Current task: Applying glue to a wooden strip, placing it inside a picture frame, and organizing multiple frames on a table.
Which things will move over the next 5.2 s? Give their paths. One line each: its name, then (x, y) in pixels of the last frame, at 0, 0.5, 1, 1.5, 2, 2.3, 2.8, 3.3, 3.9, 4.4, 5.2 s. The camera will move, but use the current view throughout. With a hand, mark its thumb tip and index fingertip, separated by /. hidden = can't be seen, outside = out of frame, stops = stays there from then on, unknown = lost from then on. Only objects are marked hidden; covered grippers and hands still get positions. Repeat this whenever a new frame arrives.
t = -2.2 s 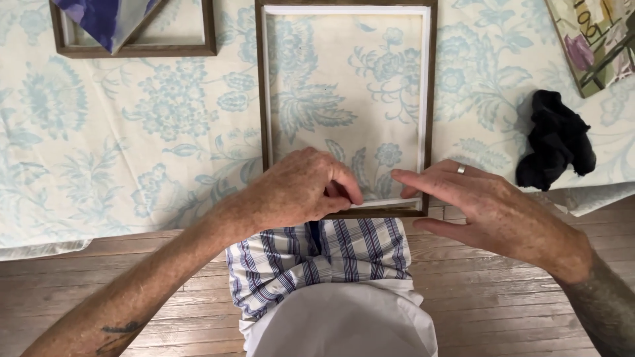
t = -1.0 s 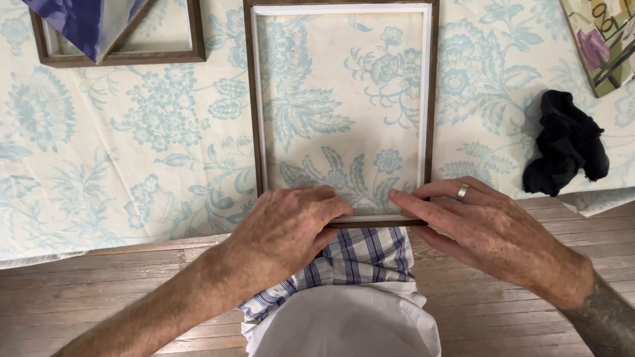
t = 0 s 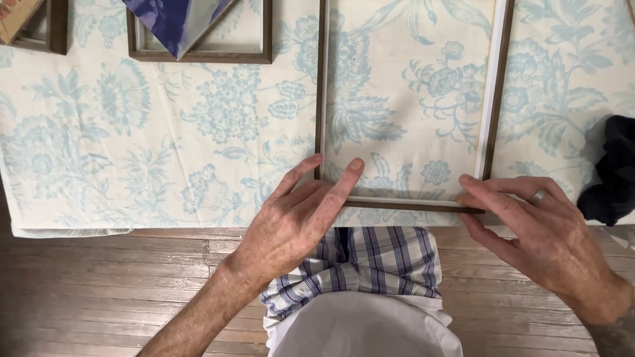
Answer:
brown wooden picture frame: (410, 89) (411, 90) (411, 91) (411, 90) (409, 94) (405, 97) (404, 100) (410, 92) (528, 101) (603, 152) (591, 132)
black cloth: (612, 174) (612, 174) (612, 174) (612, 174) (612, 174) (612, 174) (621, 172) (607, 170) (585, 165) (504, 138) (455, 182)
thin white wooden strip: (399, 195) (401, 200) (401, 198) (367, 196) (400, 200) (398, 202) (393, 197) (392, 201) (445, 182) hidden hidden
left hand: (317, 192)/(352, 168) (338, 201)/(356, 193) (334, 197)/(360, 167) (346, 202)/(361, 176) (335, 199)/(360, 181) (350, 208)/(367, 172) (324, 92)/(315, 83) (319, 81)/(306, 57) (360, 211)/(333, 185) (392, 239)/(381, 211) (389, 229)/(386, 207)
right hand: (469, 218)/(466, 176) (467, 217)/(466, 174) (453, 220)/(460, 166) (375, 219)/(378, 160) (444, 218)/(458, 167) (483, 215)/(563, 157) (613, 177)/outside (601, 168)/outside (582, 163)/(615, 141) (511, 144)/(517, 135) (422, 193)/(419, 180)

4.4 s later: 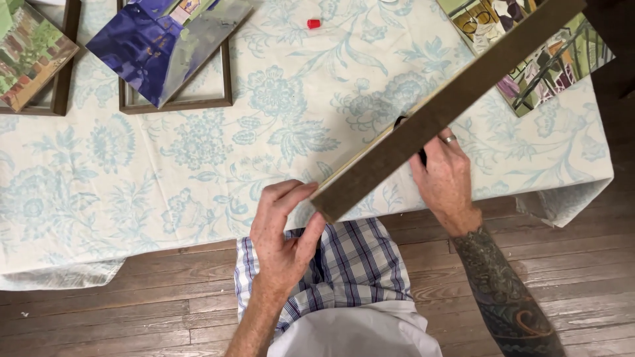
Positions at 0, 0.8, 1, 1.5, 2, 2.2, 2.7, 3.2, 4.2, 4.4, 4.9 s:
brown wooden picture frame: (432, 119) (420, 107) (417, 108) (415, 107) (412, 107) (413, 105) (415, 107) (410, 108) (415, 109) stops
black cloth: (413, 141) (386, 180) (382, 182) (373, 186) (368, 187) (342, 202) (392, 194) (367, 188) (410, 171) (408, 171) (395, 183)
right hand: (414, 141)/(413, 133) (360, 190)/(353, 178) (356, 194)/(348, 180) (360, 193)/(354, 184) (358, 196)/(356, 190) (345, 202)/(345, 197) (380, 167)/(388, 158) (355, 192)/(350, 179) (406, 141)/(412, 124) (410, 140)/(414, 132) (393, 156)/(395, 151)

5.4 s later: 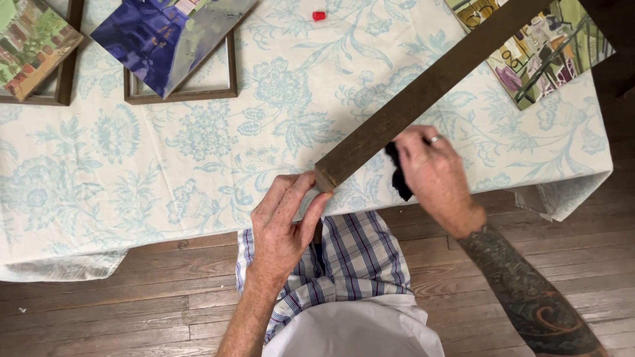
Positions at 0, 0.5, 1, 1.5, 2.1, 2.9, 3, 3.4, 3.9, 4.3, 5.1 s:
black cloth: (400, 173) (405, 170) (383, 177) (386, 161) (369, 174) (378, 169) (375, 173) (364, 183) (389, 159) (405, 144) (386, 165)
right hand: (400, 145)/(398, 141) (408, 139)/(405, 134) (366, 186)/(357, 180) (390, 152)/(389, 150) (375, 169)/(374, 159) (380, 164)/(384, 164) (377, 169)/(382, 166) (356, 189)/(344, 183) (397, 155)/(389, 148) (415, 143)/(407, 136) (396, 160)/(386, 150)

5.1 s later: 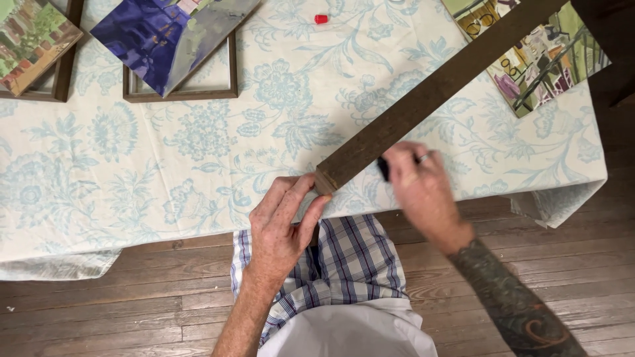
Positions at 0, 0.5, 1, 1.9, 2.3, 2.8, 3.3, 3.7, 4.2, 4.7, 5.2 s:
brown wooden picture frame: (428, 96) (423, 95) (370, 82) (336, 58) (340, 56) (341, 57) (344, 57) (345, 57) (394, 91) (427, 105) (425, 107)
black cloth: (385, 168) (396, 160) (407, 152) (412, 158) (414, 158) (414, 159) (418, 159) (431, 161) (412, 165) (412, 165) (403, 170)
thin white wooden strip: hidden hidden (360, 156) (363, 149) (364, 146) (362, 146) (365, 145) (368, 146) (368, 154) stops
left hand: (325, 197)/(318, 176) (325, 196)/(317, 176) (308, 182)/(301, 160) (280, 125)/(275, 108) (284, 118)/(278, 99) (284, 116)/(277, 98) (285, 115)/(278, 97) (288, 120)/(280, 100) (314, 175)/(306, 150) (322, 182)/(313, 159) (321, 183)/(313, 159)
right hand: (396, 162)/(386, 152) (354, 191)/(347, 184) (412, 135)/(409, 121) (420, 132)/(416, 124) (422, 134)/(419, 126) (425, 133)/(421, 127) (435, 133)/(434, 125) (444, 135)/(446, 126) (413, 145)/(411, 145) (408, 145)/(411, 143) (403, 148)/(408, 141)

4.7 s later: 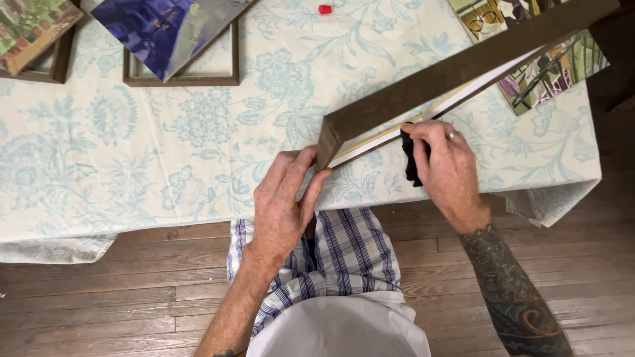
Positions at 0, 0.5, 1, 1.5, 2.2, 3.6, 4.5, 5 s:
black cloth: (413, 159) (404, 163) (385, 146) (389, 170) (397, 167) (406, 164) (334, 183) (361, 184)
right hand: (410, 139)/(413, 137) (404, 142)/(410, 135) (396, 150)/(398, 142) (396, 151)/(395, 143) (407, 147)/(407, 140) (424, 141)/(422, 135) (340, 184)/(332, 164) (376, 168)/(368, 148)

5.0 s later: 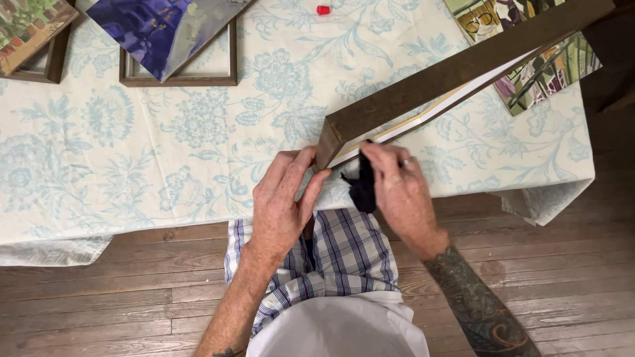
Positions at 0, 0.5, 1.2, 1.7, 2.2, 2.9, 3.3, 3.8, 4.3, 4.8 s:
brown wooden picture frame: (432, 96) (427, 97) (415, 88) (360, 50) (359, 50) (362, 55) (454, 95) (473, 110) (480, 112) (482, 111)
black cloth: (361, 184) (335, 189) (394, 161) (403, 173) (412, 173) (438, 168) (435, 146) (385, 152) (426, 126) (425, 126)
thin white wooden strip: (374, 140) (373, 143) (372, 146) (373, 143) (374, 141) (377, 147) (394, 152) stops
left hand: (323, 172)/(317, 149) (324, 172)/(317, 147) (318, 167)/(313, 142) (298, 101)/(291, 82) (300, 101)/(292, 83) (305, 116)/(295, 96) (345, 191)/(337, 167) (351, 196)/(347, 172) stops
right hand: (375, 168)/(367, 148) (343, 181)/(342, 144) (422, 149)/(421, 114) (401, 180)/(429, 142) (406, 180)/(417, 151) (422, 159)/(433, 149) (423, 135)/(434, 133) (398, 171)/(399, 162) (431, 150)/(433, 142) (427, 155)/(427, 149)

